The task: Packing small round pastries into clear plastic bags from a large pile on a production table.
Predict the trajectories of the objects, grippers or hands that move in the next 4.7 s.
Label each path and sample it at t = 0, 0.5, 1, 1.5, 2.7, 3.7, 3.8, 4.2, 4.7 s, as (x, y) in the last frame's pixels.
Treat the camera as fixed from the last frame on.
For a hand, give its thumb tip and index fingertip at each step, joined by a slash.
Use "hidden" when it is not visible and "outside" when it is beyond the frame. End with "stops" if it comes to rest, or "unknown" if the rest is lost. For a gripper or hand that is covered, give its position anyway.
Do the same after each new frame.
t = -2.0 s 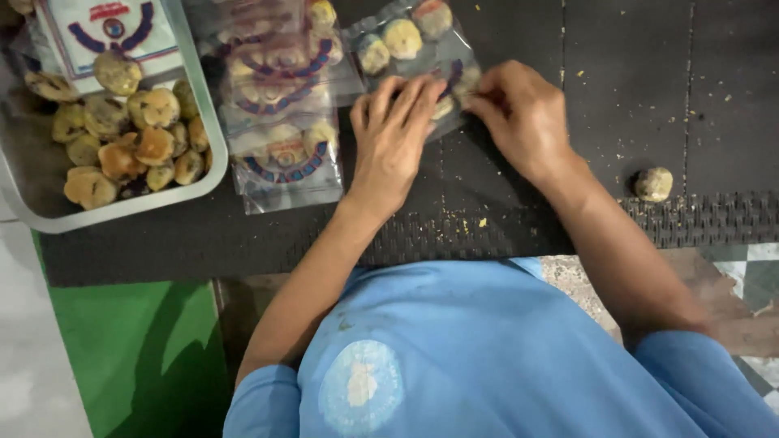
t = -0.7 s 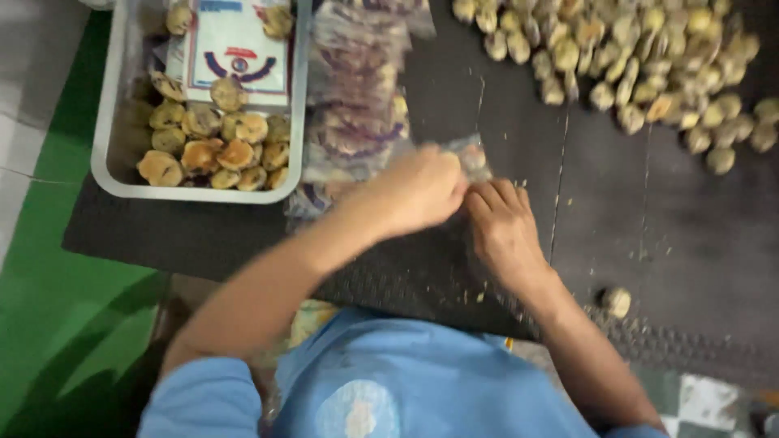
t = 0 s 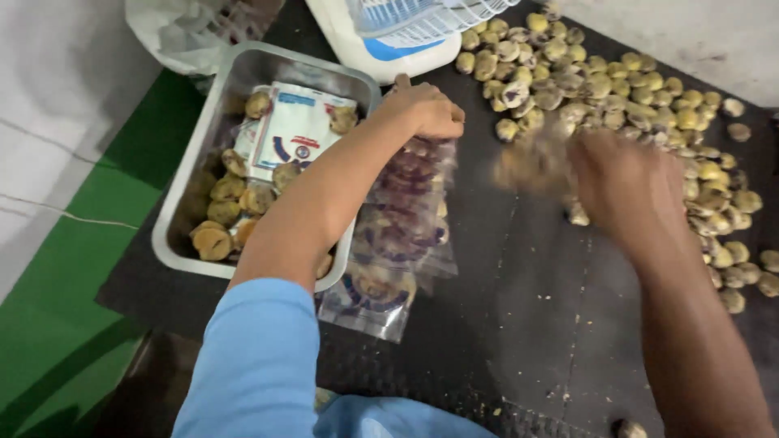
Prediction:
clear printed bag of pastries: (536, 164) (409, 107) hidden hidden hidden hidden hidden hidden hidden
clear printed plastic bag: (302, 131) (302, 131) (302, 133) (308, 142) (507, 275) (503, 289) (504, 292) stops
small round pastry: hidden hidden hidden hidden hidden (579, 327) (579, 327) (572, 327) (585, 356)
left hand: (461, 122)/(463, 119) (399, 164)/(393, 166) (307, 180)/(310, 170) (301, 150)/(285, 152) (527, 316)/(534, 310) (512, 342)/(521, 318) (512, 344)/(522, 316) (493, 332)/(520, 325) (516, 336)/(522, 319)
right hand: (582, 143)/(578, 164) (428, 109)/(429, 106) (457, 250)/(452, 223) (485, 367)/(479, 351) (585, 182)/(607, 175) (535, 354)/(542, 353) (526, 365)/(517, 352) (559, 334)/(575, 316) (577, 342)/(570, 341)

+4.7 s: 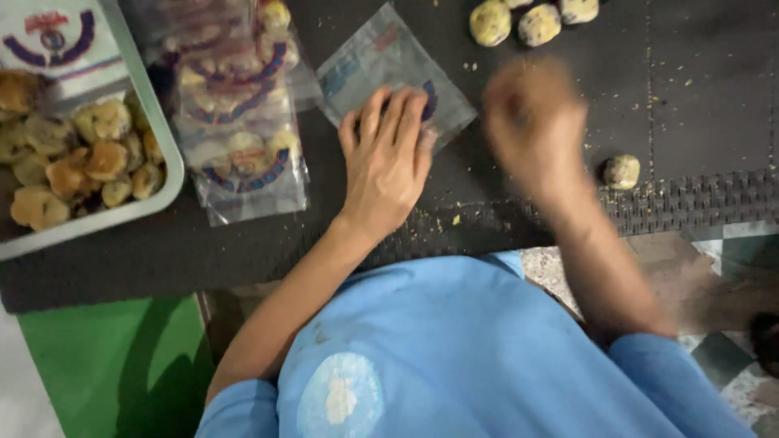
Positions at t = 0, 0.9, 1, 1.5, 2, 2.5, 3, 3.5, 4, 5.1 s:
clear printed plastic bag: (394, 85) (380, 85) (378, 79) (383, 95) (387, 97) (385, 96) (384, 98) (390, 86) (394, 81) (384, 62)
small round pastry: hidden hidden hidden hidden (358, 121) (358, 119) (360, 120) (359, 91) (358, 63) (341, 49)
small round pastry: (516, 107) hidden hidden hidden (392, 118) (391, 116) (392, 111) (391, 78) (390, 47) (374, 31)
small round pastry: (489, 23) (442, 121) (435, 118) (431, 135) (426, 117) (427, 112) (427, 108) (427, 81) (426, 56) (412, 24)
left hand: (427, 129)/(427, 102) (429, 135)/(432, 102) (413, 132)/(426, 98) (417, 146)/(419, 115) (371, 139)/(387, 134) (371, 141)/(377, 138) (380, 143)/(386, 135) (409, 92)/(435, 92) (358, 129)/(370, 93) (414, 77)/(425, 41)
right hand: (507, 95)/(496, 99) (443, 130)/(455, 109) (436, 120)/(446, 100) (427, 156)/(446, 134) (437, 136)/(441, 141) (445, 136)/(434, 129) (454, 132)/(434, 120) (464, 142)/(453, 149) (445, 129)/(428, 85) (444, 112)/(431, 54)

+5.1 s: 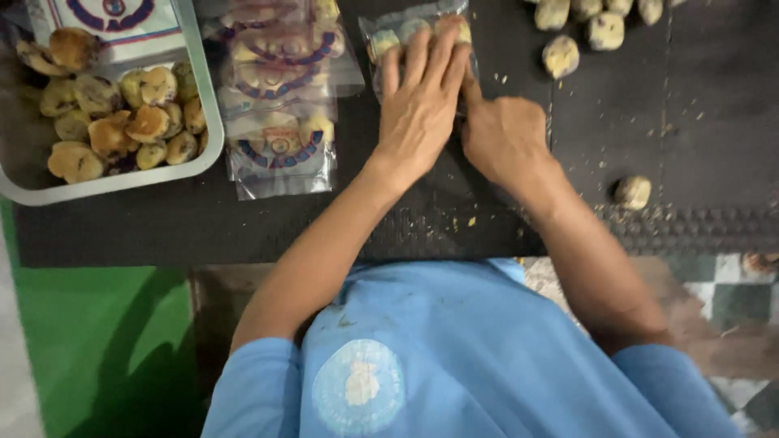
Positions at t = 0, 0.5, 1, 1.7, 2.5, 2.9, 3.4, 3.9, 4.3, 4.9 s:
clear printed plastic bag: (421, 63) (435, 62) (412, 47) (444, 72) (442, 81) (444, 72) (439, 76) (431, 76) (416, 66) (404, 67)
small round pastry: (383, 46) (379, 38) (375, 29) (397, 63) (397, 63) (397, 63) (397, 63) (397, 63) (378, 53) (367, 40)
small round pastry: (416, 33) (413, 25) (409, 17) (426, 45) (426, 45) (426, 45) (426, 45) (426, 45) (409, 39) (398, 34)
small round pastry: (453, 30) (473, 33) (445, 12) (458, 33) (458, 33) (458, 33) (458, 33) (458, 33) (441, 32) (432, 30)
small round speckled pastry: (560, 56) (560, 56) (560, 56) (550, 100) hidden hidden hidden hidden hidden hidden
small round pastry: (551, 12) (551, 12) (551, 12) (551, 12) (549, 95) (476, 107) hidden hidden hidden hidden
small round speckled pastry: (605, 30) (605, 30) (605, 30) (605, 30) (605, 30) (605, 30) (559, 95) (488, 126) (465, 98) (451, 79)
left hand: (448, 79)/(464, 46) (450, 50)/(473, 16) (404, 105)/(401, 87) (460, 101)/(461, 75) (450, 111)/(466, 88) (466, 115)/(469, 81) (471, 113)/(483, 74) (460, 105)/(476, 87) (447, 109)/(460, 85) (406, 117)/(427, 73)
right hand: (471, 117)/(465, 61) (482, 123)/(472, 66) (409, 82)/(391, 41) (574, 93)/(573, 97) (552, 100)/(564, 93) (505, 122)/(512, 102) (553, 101)/(561, 89) (487, 142)/(499, 124) (466, 108)/(483, 104) (452, 106)/(461, 98)

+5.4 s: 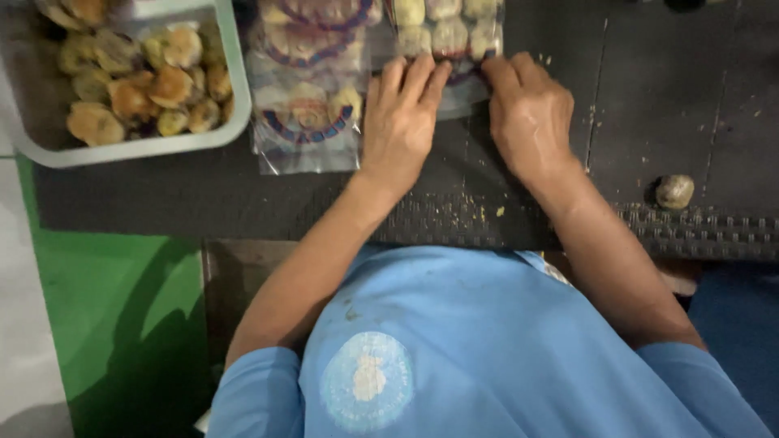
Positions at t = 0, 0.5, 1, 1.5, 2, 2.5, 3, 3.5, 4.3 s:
clear printed plastic bag: (448, 49) (442, 37) (440, 37) (443, 37) (456, 32) (458, 28) (449, 33) (450, 33) (425, 65)
small round pastry: (409, 10) (403, 26) (397, 27) (402, 24) (408, 24) (410, 20) (404, 26) (405, 27) (383, 63)
small round pastry: (446, 6) (434, 12) (430, 13) (436, 13) (441, 9) (443, 8) (436, 14) (436, 14) (415, 47)
small round pastry: (482, 5) (472, 1) outside outside outside outside outside outside (451, 28)
small round speckled pastry: (414, 43) (409, 58) (407, 60) (411, 56) (421, 51) (424, 48) (415, 56) (415, 60) (395, 90)
small round pastry: (449, 38) (445, 48) (440, 44) (452, 38) (466, 29) (472, 28) (456, 37) (457, 43) (429, 71)
small round speckled pastry: (484, 39) (481, 46) (478, 42) (488, 39) (499, 32) (503, 31) (491, 39) (491, 42) (465, 67)
left hand: (432, 95)/(441, 63) (434, 110)/(446, 81) (428, 111)/(445, 81) (436, 114)/(452, 76) (432, 115)/(457, 75) (436, 109)/(460, 72) (433, 109)/(453, 79) (436, 114)/(454, 81) (436, 153)/(431, 154)
right hand: (503, 82)/(487, 64) (453, 122)/(452, 87) (445, 113)/(447, 86) (451, 114)/(453, 86) (463, 99)/(462, 80) (468, 95)/(464, 78) (459, 112)/(457, 87) (458, 113)/(456, 89) (445, 119)/(442, 116)

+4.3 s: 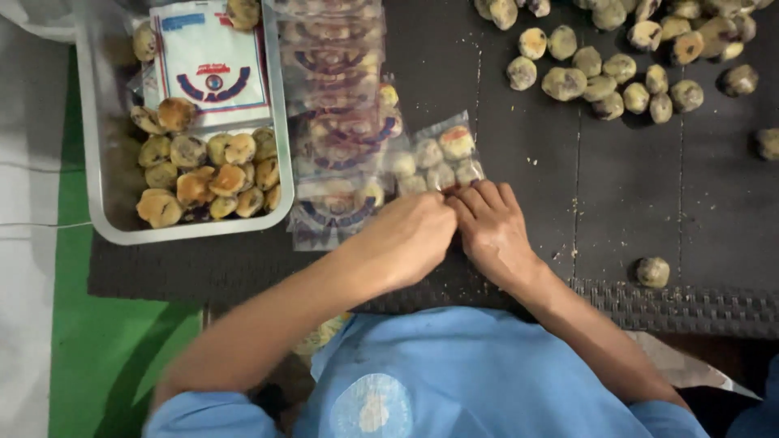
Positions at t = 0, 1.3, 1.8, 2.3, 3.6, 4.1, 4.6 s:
clear printed plastic bag: (436, 168) outside outside outside outside outside outside
bunch of filled pastry bags: (329, 24) (329, 24) (329, 24) (329, 24) (342, 6) outside outside
left hand: (445, 236)/(441, 238) outside unknown

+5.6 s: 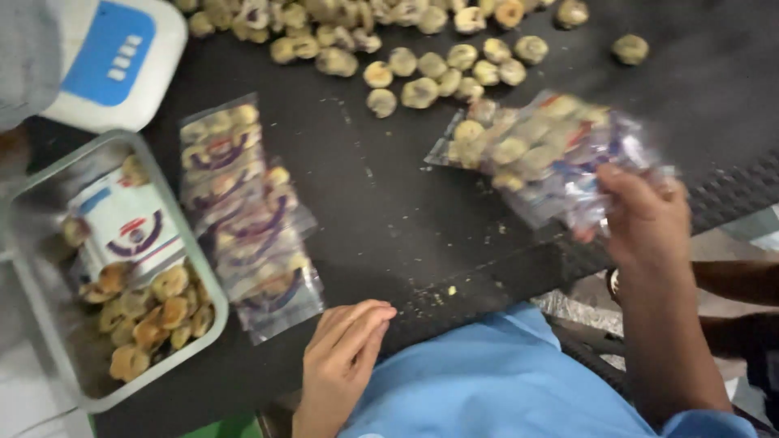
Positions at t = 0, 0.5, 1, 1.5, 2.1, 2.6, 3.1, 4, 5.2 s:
clear printed plastic bag: (475, 136) (522, 132) (522, 132) (522, 132) (522, 132) (522, 132) (522, 132) (522, 132) (512, 135)
bunch of filled pastry bags: (570, 156) outside outside outside outside outside outside outside hidden
left hand: (383, 322)/(392, 313) (446, 283)/(457, 278) (486, 202)/(498, 183) (456, 204)/(468, 188) (465, 266)/(478, 262) (504, 240)/(518, 230) (725, 71)/(774, 26) outside (291, 185)/(301, 150)
right hand: (597, 175)/(603, 179) outside unknown

